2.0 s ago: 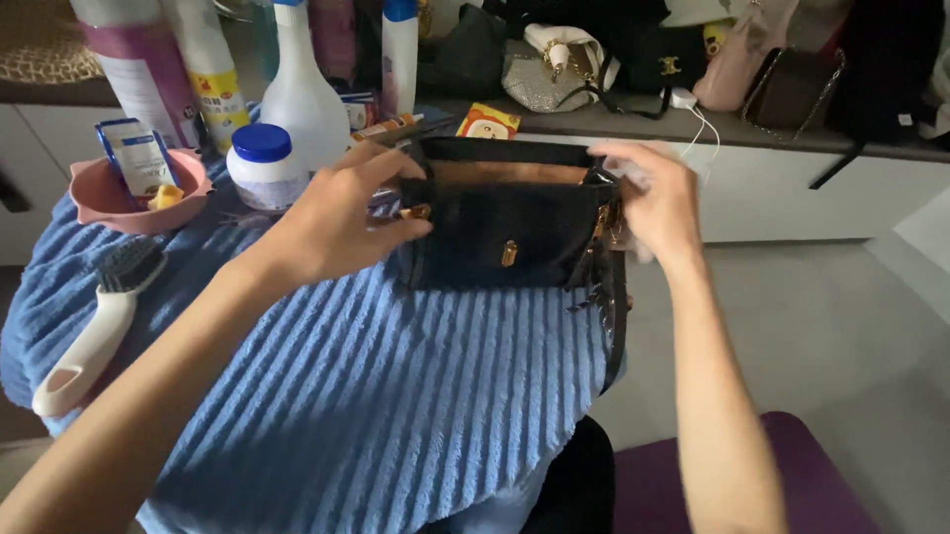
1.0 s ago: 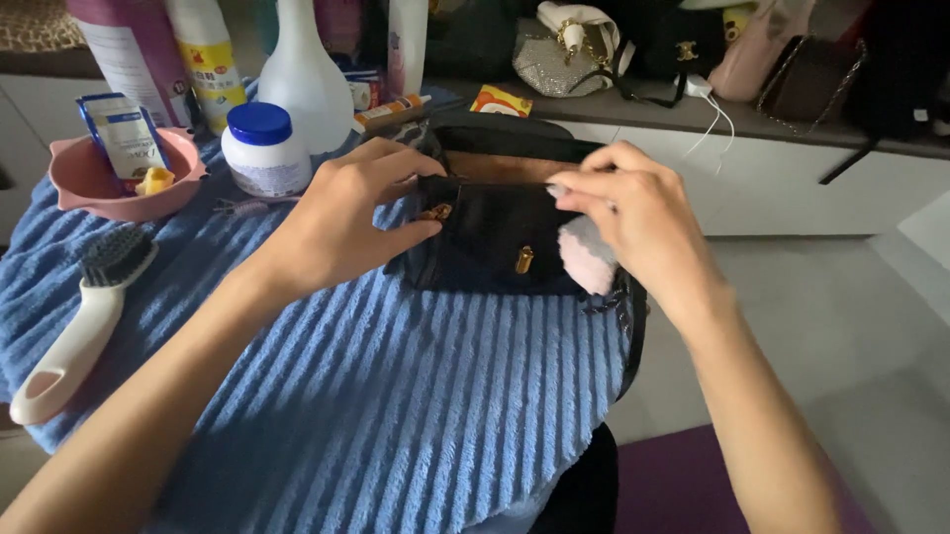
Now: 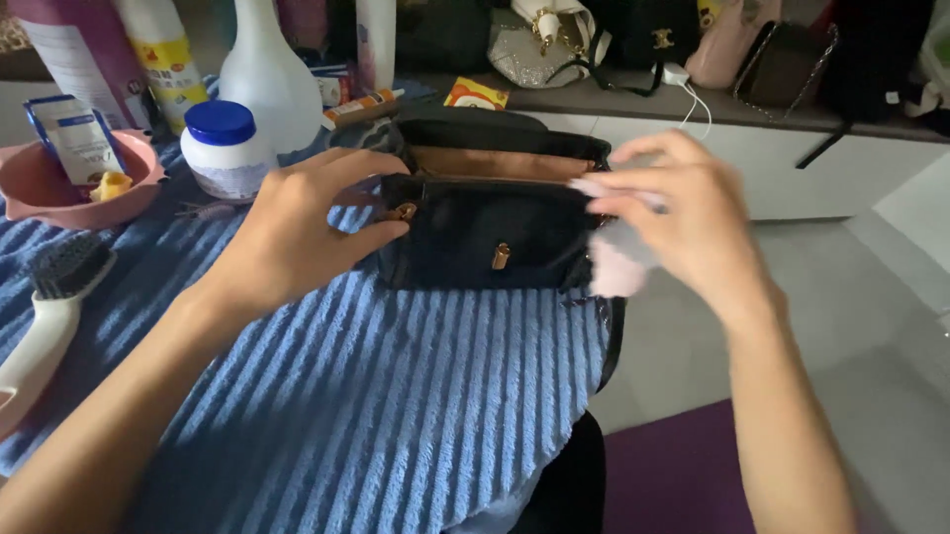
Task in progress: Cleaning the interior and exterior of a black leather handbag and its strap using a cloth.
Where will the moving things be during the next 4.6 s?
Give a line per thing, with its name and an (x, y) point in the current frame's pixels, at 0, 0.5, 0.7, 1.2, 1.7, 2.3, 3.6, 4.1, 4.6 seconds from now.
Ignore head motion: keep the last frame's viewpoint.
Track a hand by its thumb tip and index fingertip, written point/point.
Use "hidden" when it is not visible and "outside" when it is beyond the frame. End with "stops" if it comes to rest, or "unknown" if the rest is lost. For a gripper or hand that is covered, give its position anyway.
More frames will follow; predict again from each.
black leather handbag with strap: (494, 212) (492, 211) (501, 206) (511, 210) (509, 213) (486, 231) (487, 219) (504, 217) (490, 222)
small pink and grey cloth: (619, 255) (643, 239) (629, 209) (673, 242) (670, 259) (478, 211) (545, 206) (644, 205) (529, 214)
left hand: (399, 231)/(406, 171) (434, 212)/(408, 124) (433, 244)/(425, 148) (386, 224)/(400, 106) (449, 238)/(427, 127) (446, 229)/(410, 123) (445, 228)/(420, 136) stops
right hand: (599, 201)/(583, 175) (676, 125)/(615, 163) (584, 92)/(583, 115) (628, 177)/(636, 176) (593, 221)/(613, 153) (472, 175)/(433, 129) (507, 123)/(466, 104) (646, 136)/(600, 121) (544, 195)/(498, 146)

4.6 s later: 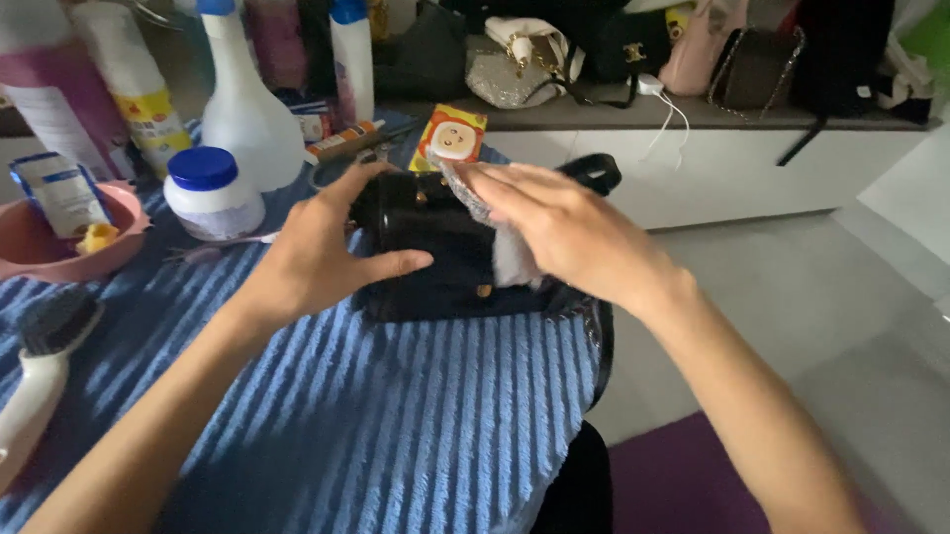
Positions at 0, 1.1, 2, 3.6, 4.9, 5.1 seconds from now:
black leather handbag with strap: (468, 248) (478, 251) (482, 241) (315, 134) (277, 342) (291, 348)
small pink and grey cloth: (505, 237) (567, 202) (607, 188) (691, 246) (640, 293) (685, 276)
left hand: (421, 262)/(397, 170) (418, 264)/(395, 177) (444, 116)/(419, 120) outside (245, 265)/(230, 229) (369, 234)/(384, 217)
right hand: (518, 218)/(468, 174) (539, 156)/(557, 155) (620, 185)/(615, 155) (623, 230)/(625, 248) (657, 300)/(613, 285) (667, 281)/(647, 256)

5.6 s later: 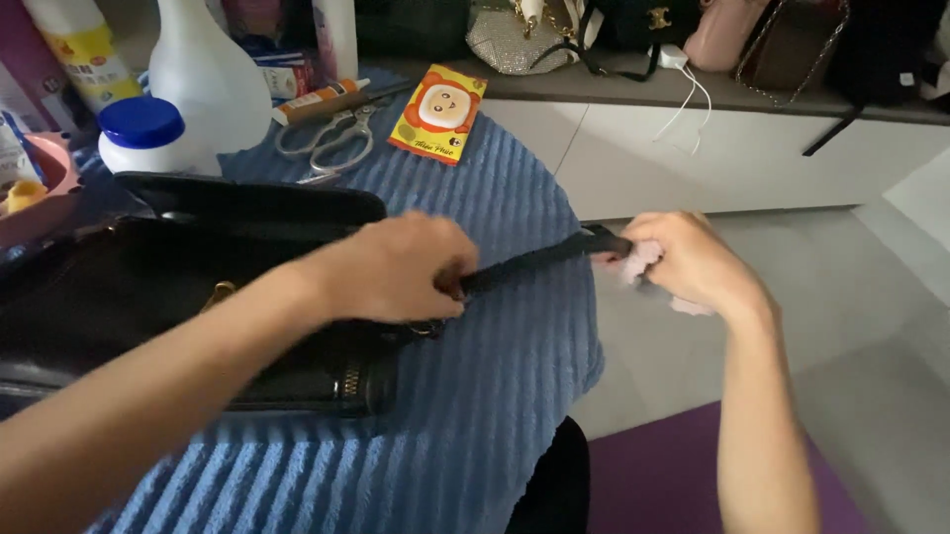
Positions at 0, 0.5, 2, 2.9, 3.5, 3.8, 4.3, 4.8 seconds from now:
black leather handbag with strap: (208, 304) (204, 327) (187, 309) (167, 349) (147, 354) (151, 381) (166, 351) (117, 353)
small pink and grey cloth: (644, 267) (643, 230) (456, 318) (566, 282) (511, 253) (577, 231) (563, 221) (539, 212)
left hand: (464, 306)/(468, 282) (415, 305)/(448, 293) (414, 287)/(412, 247) (501, 272)/(450, 305) (429, 252)/(424, 224) (429, 189)/(407, 236) (282, 155)/(275, 96) (492, 299)/(468, 279)
right hand: (625, 287)/(595, 268) (696, 189)/(627, 173) (445, 302)/(473, 326) (544, 269)/(519, 303) (486, 243)/(499, 283) (563, 222)/(522, 239) (565, 207)/(508, 180) (526, 217)/(514, 232)

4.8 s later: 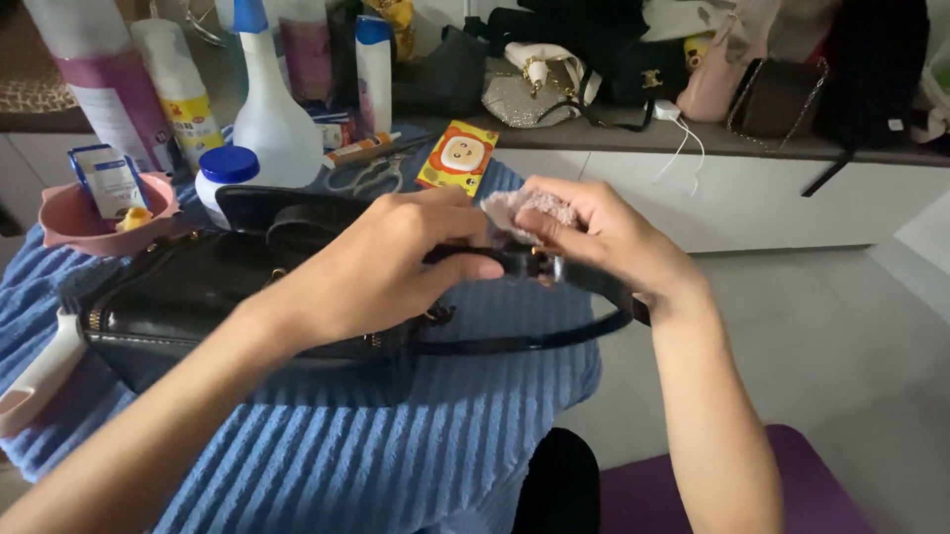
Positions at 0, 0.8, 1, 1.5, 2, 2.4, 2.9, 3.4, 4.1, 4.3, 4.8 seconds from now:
black leather handbag with strap: (245, 297) (253, 295) (250, 293) (243, 295) (236, 296) (234, 297) (234, 296) (237, 299) (233, 287) (222, 287) (226, 291)
small pink and grey cloth: (530, 214) (639, 187) (638, 189) (659, 257) (628, 290) (572, 275) (556, 258) (599, 280) (599, 249) (626, 270) (693, 140)
left hand: (495, 272)/(478, 260) (522, 289)/(523, 237) (507, 284)/(514, 235) (468, 270)/(470, 219) (465, 265)/(468, 221) (472, 236)/(468, 194) (476, 231)/(476, 209) (418, 181)/(449, 217) (417, 160)/(471, 215) (421, 154)/(431, 167) (457, 271)/(500, 222)
right hand: (519, 215)/(513, 230) (643, 159)/(604, 164) (639, 148)/(602, 155) (657, 232)/(638, 225) (573, 289)/(567, 267) (495, 266)/(508, 249) (473, 250)/(494, 238) (543, 278)/(556, 270) (563, 164)/(570, 184) (594, 198)/(593, 233) outside

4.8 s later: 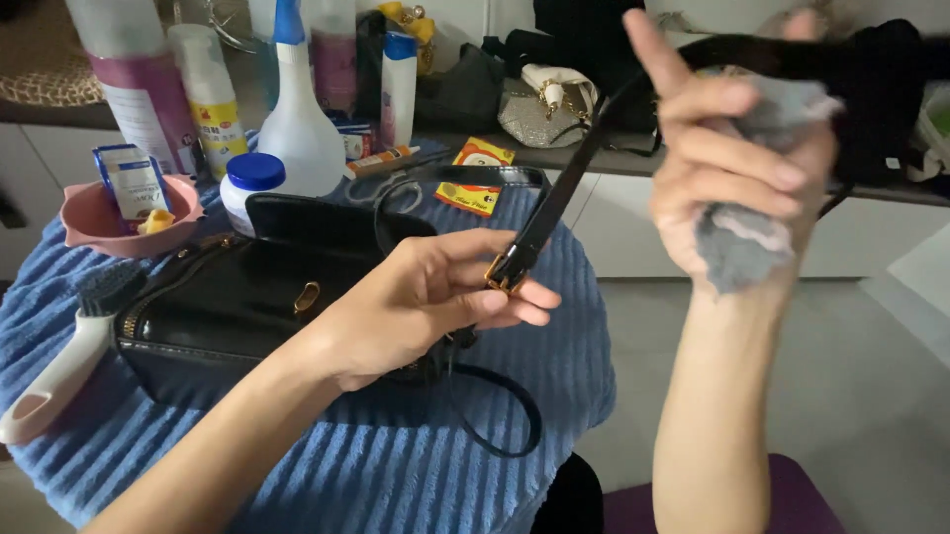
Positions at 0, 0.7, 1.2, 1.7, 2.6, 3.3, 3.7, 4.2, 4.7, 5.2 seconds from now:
black leather handbag with strap: (275, 311) (272, 308) (273, 310) (301, 325) (324, 303) (297, 304) (300, 304) (297, 298) (315, 308) (290, 309)
small pink and grey cloth: (757, 185) (595, 206) (607, 239) (730, 147) (793, 117) (670, 181) (766, 163) (805, 119) (854, 171) (829, 188)
left hand: (505, 299)/(547, 252) (488, 317)/(527, 247) (534, 360)/(530, 255) (491, 194)/(487, 164) (603, 141)/(566, 36) (527, 209)/(551, 149) (531, 289)/(532, 239) (712, 136)/(713, 139) (531, 256)/(563, 251) (537, 251)/(541, 276)
right hand: (797, 30)/(629, 26) (592, 124)/(559, 161) (567, 185)/(536, 177) (649, 106)/(623, 41) (705, 74)/(691, 30) (686, 187)/(632, 123) (742, 165)/(707, 141) (766, 118)/(745, 86) (815, 178)/(781, 144) (795, 187)/(762, 163)

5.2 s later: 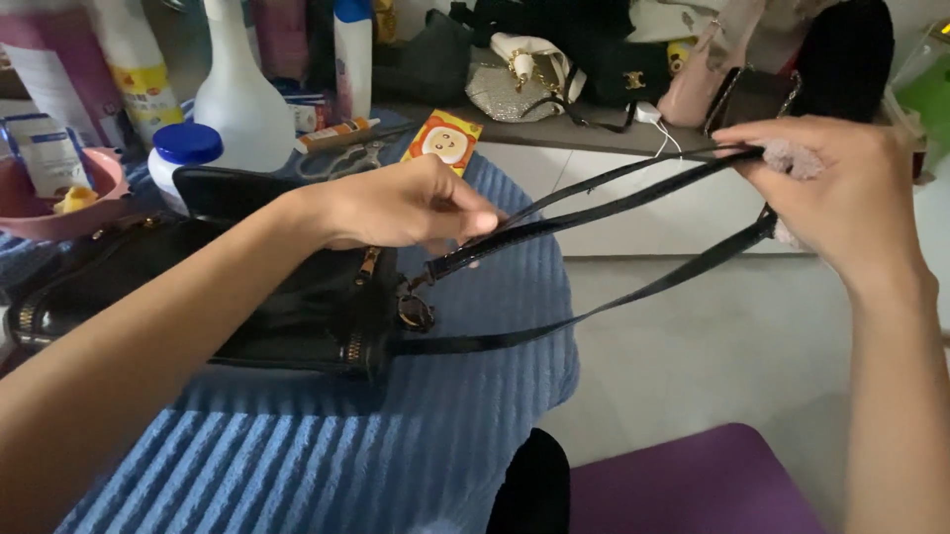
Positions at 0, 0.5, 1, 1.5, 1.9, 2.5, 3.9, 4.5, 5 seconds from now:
black leather handbag with strap: (223, 297) (225, 300) (231, 301) (235, 298) (260, 298) (251, 299) (234, 305) (243, 301) (231, 286)
small pink and grey cloth: (790, 163) (753, 195) (734, 223) (737, 216) (723, 224) (740, 255) (672, 353) (702, 352) (695, 255)
left hand: (492, 231)/(499, 257) (462, 227)/(486, 229) (534, 226)/(489, 259) (543, 235)/(564, 211) (482, 209)/(502, 206) (399, 181)/(396, 203) (484, 217)/(488, 232) (434, 195)/(445, 208) (544, 157)/(548, 229)
right hand: (756, 162)/(725, 136) (735, 167)/(685, 174) (674, 194)/(678, 206) (771, 198)/(659, 200) (706, 243)/(693, 183) (688, 263)/(690, 233) (641, 336)/(628, 322) (686, 335)/(676, 348) (646, 213)/(638, 207)

